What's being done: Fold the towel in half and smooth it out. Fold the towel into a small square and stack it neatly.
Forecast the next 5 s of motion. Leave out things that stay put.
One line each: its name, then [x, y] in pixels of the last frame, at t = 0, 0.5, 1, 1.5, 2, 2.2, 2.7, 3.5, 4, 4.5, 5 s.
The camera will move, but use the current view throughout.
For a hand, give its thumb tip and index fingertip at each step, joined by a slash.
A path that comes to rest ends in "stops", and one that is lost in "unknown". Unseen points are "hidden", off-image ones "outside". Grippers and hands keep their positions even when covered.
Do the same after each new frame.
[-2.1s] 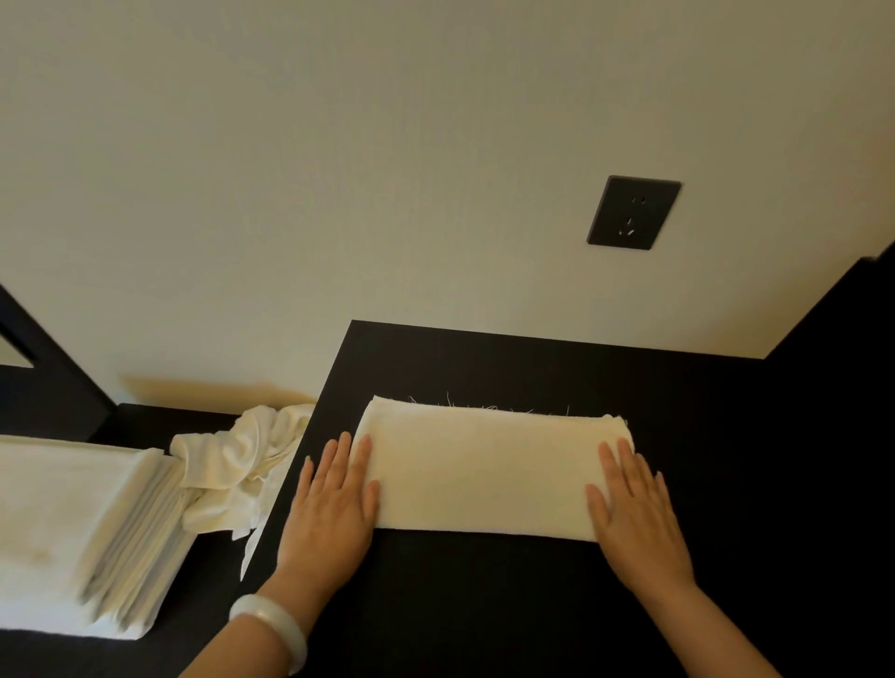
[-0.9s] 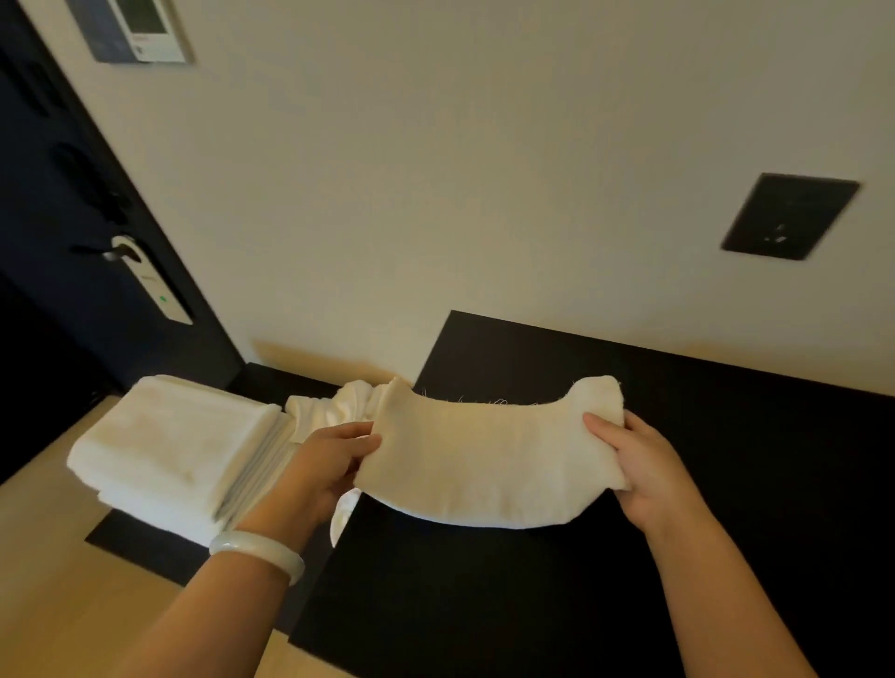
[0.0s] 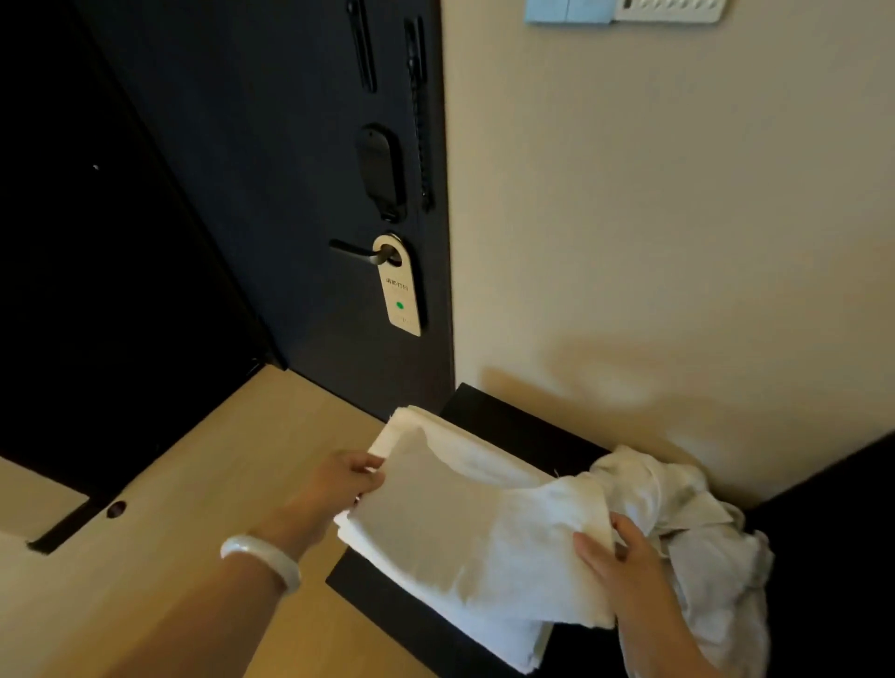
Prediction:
white towel with frayed edge: [487, 545] [454, 518] [466, 524] [458, 497] stops
white terry towel: [650, 492] [650, 492] [650, 492] [650, 492] [670, 506] [686, 481] outside outside outside outside outside
left hand: [378, 482]/[389, 473] [366, 452]/[370, 452] [432, 461]/[422, 421] [602, 537]/[606, 476] [669, 495]/[681, 499] [738, 442]/[737, 433] outside outside outside outside outside
right hand: [572, 538]/[587, 523] [549, 548]/[556, 546] [559, 543]/[587, 522] [654, 565]/[705, 540] [630, 542]/[673, 506] [743, 483]/[737, 483] outside outside unknown

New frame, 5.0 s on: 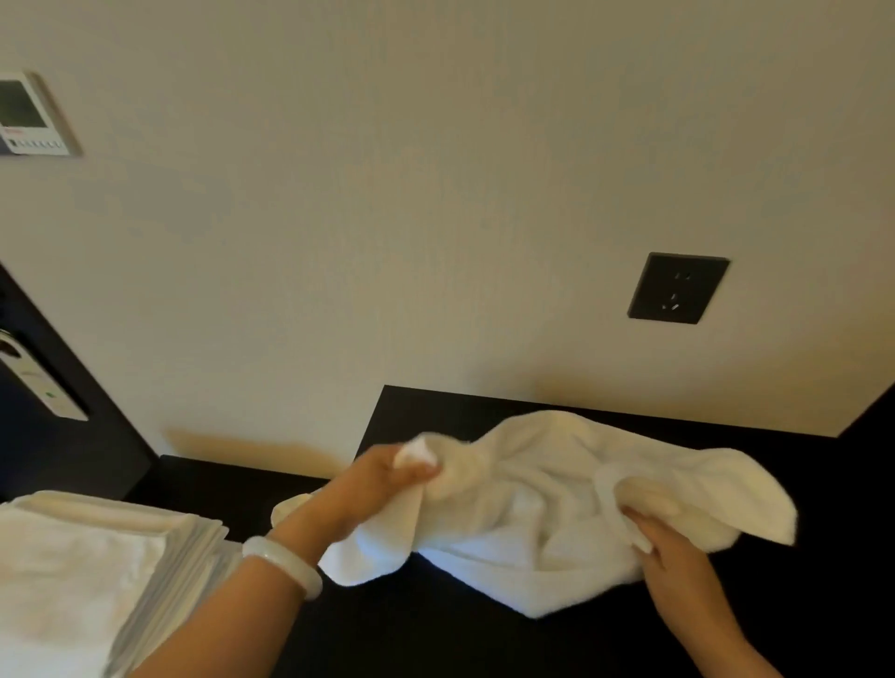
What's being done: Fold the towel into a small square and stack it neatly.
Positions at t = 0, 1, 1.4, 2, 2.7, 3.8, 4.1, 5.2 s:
white terry towel: [545, 510] [546, 509] [548, 511] [555, 522] [559, 542] [618, 367] [590, 343] [533, 533]
left hand: [442, 463]/[443, 460] [382, 542]/[385, 525] [500, 436]/[503, 445] [532, 443]/[531, 450] [536, 439]/[541, 450] [403, 135]/[408, 141] [390, 118]/[401, 114] [361, 635]/[367, 628]
right hand: [626, 520]/[608, 504] [537, 506]/[533, 521] [512, 465]/[513, 452] [553, 446]/[552, 440] [562, 433]/[561, 429] outside outside [715, 651]/[713, 645]

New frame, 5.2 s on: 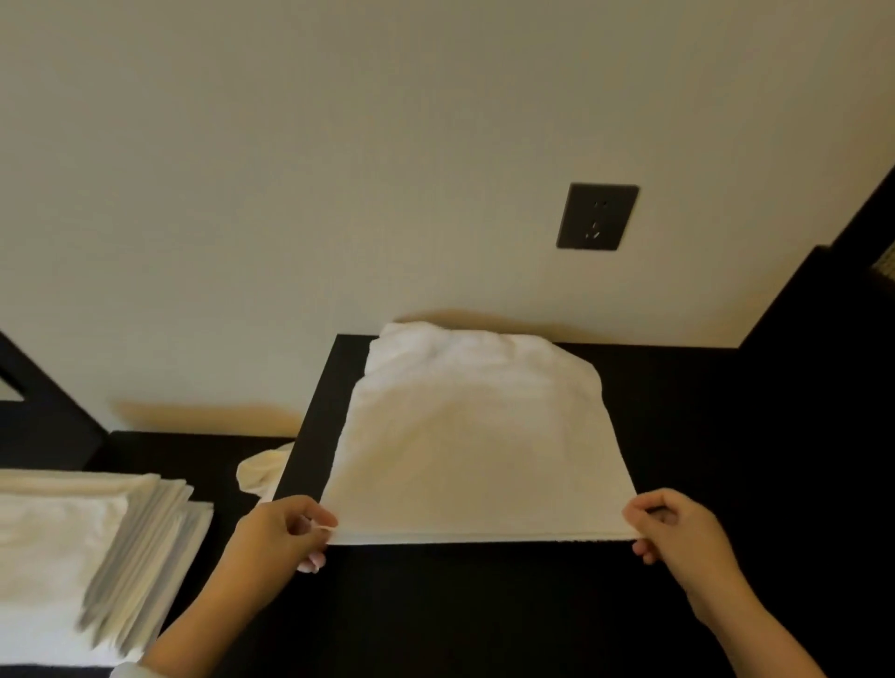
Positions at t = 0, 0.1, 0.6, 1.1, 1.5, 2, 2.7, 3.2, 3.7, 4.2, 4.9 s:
white terry towel: [478, 440] [478, 456] [475, 462] [475, 468] [473, 479] [468, 495] [469, 483] [491, 460] [495, 471] [482, 447] [475, 452]
left hand: [327, 539]/[332, 533] [330, 557]/[336, 548] [395, 558]/[402, 554] [375, 578]/[387, 578] [367, 601]/[378, 601] [410, 507]/[407, 453] [422, 446]/[412, 400] [496, 389]/[501, 357] [491, 464]/[491, 431] [453, 451]/[425, 397] [447, 451]/[415, 409]
right hand: [629, 514]/[627, 510] [627, 538]/[629, 535] [595, 564]/[583, 544] [602, 614]/[590, 579] [596, 601]/[607, 602] [513, 517]/[520, 460] [496, 459]/[506, 413] [541, 424]/[534, 415] [595, 426]/[589, 428] [550, 396]/[556, 397] [539, 462]/[553, 451]

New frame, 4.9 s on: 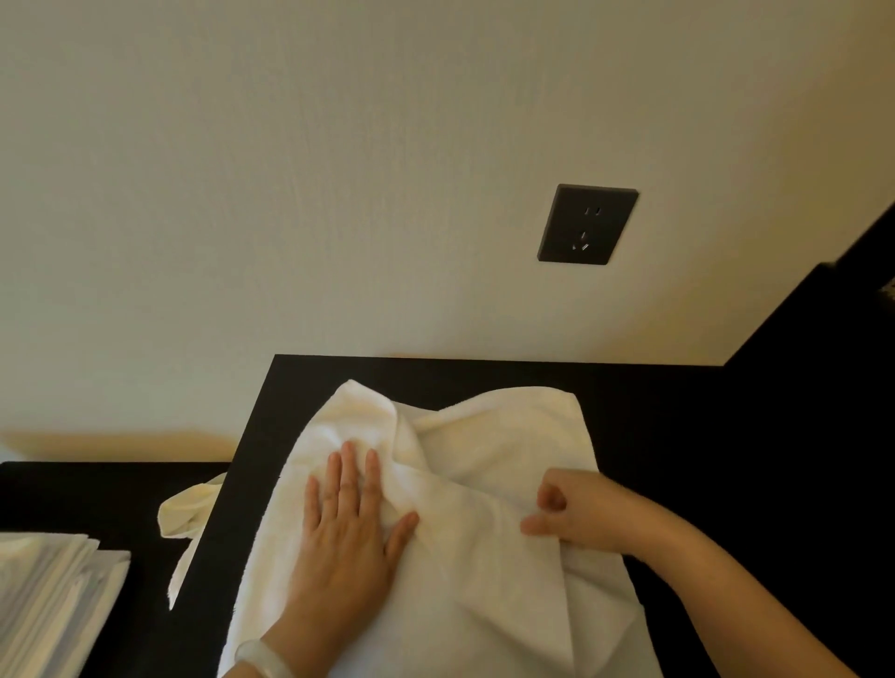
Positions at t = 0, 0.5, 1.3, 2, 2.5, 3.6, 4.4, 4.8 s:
white terry towel: [441, 545] [449, 526] [449, 511] [453, 506] [446, 527] stops
left hand: [406, 513]/[368, 455] [404, 513]/[365, 466] [341, 393]/[342, 389] [328, 375]/[317, 375] [385, 440]/[380, 414] [364, 409]/[350, 374] [433, 514]/[425, 479] [365, 549]/[340, 497]
right hand: [516, 526]/[533, 509] [559, 407]/[563, 404] [552, 406]/[558, 397] [552, 381]/[555, 385] [414, 453]/[418, 417] [527, 397]/[544, 366] [443, 500]/[461, 483] [552, 518]/[581, 480]

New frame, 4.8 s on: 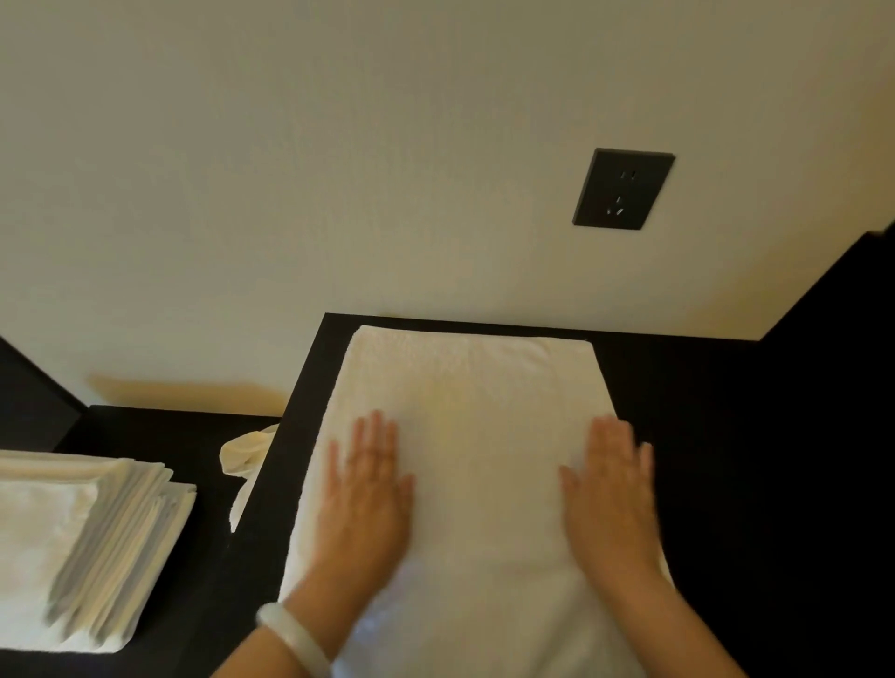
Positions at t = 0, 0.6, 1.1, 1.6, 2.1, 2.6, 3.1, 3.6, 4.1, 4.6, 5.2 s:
white terry towel: [478, 489] [478, 489] [478, 489] [469, 478] [467, 484] [472, 484] [484, 475] [489, 477] [484, 475] [482, 466] [476, 456]
left hand: [405, 474]/[383, 433] [410, 550]/[389, 486] [401, 630]/[405, 547] outside outside outside [395, 531]/[414, 520] [345, 435]/[343, 448] [346, 377]/[347, 394] [359, 341]/[359, 354] [360, 350]/[357, 363]
right hand: [575, 460]/[605, 431] [581, 544]/[619, 501] [597, 637]/[606, 552] outside outside outside [610, 518]/[604, 510] [622, 476]/[624, 480] [613, 415]/[618, 410] [600, 365]/[607, 368] [538, 387]/[557, 354]

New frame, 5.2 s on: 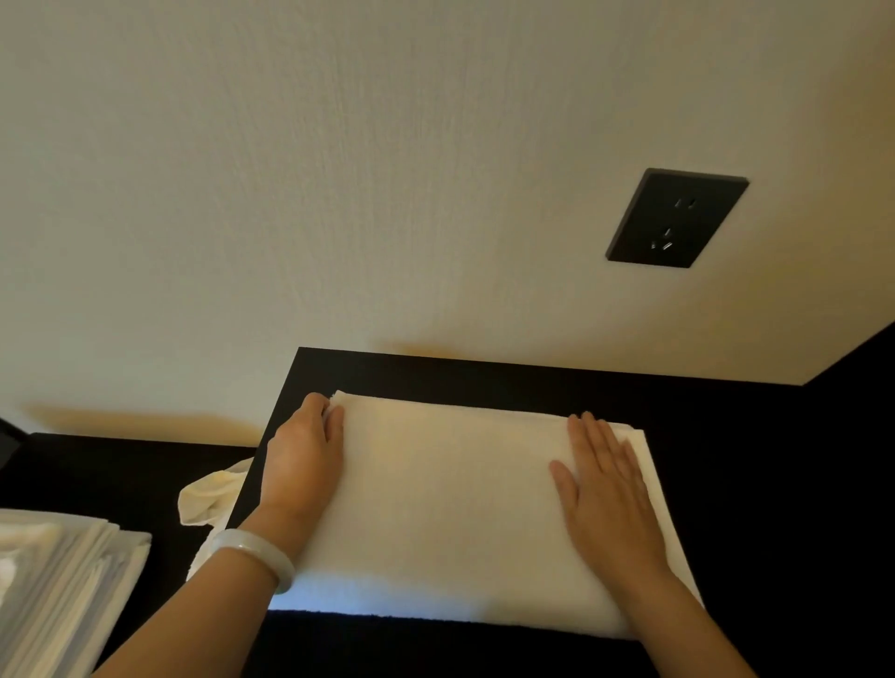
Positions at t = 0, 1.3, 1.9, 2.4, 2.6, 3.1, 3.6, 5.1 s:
white terry towel: [475, 510] [418, 555] [450, 542] [464, 573] [488, 587] stops
left hand: [339, 405]/[335, 421] [307, 482]/[306, 469] [301, 510]/[291, 496] [273, 640]/[263, 632] [289, 624]/[275, 544] [355, 570]/[337, 504] [347, 576]/[334, 504] [527, 557]/[522, 501]
right hand: [557, 456]/[577, 410] [325, 442]/[328, 438] [296, 500]/[307, 436] [305, 486]/[302, 440] [308, 475]/[312, 425] [459, 540]/[471, 477] [410, 599]/[428, 510] [619, 489]/[651, 440]

